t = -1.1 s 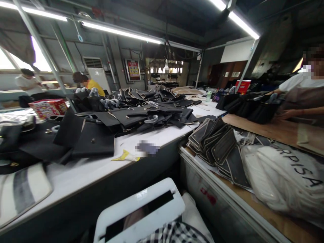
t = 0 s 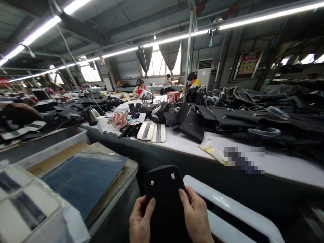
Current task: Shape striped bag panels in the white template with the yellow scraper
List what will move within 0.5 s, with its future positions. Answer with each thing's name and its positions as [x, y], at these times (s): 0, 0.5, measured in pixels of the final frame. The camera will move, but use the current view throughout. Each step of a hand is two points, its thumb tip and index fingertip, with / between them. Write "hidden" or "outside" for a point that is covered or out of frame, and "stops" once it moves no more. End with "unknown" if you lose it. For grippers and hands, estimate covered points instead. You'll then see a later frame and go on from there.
left hand: [154, 199]/[151, 197] [157, 190]/[155, 192]
right hand: [179, 188]/[177, 197] [183, 193]/[182, 191]

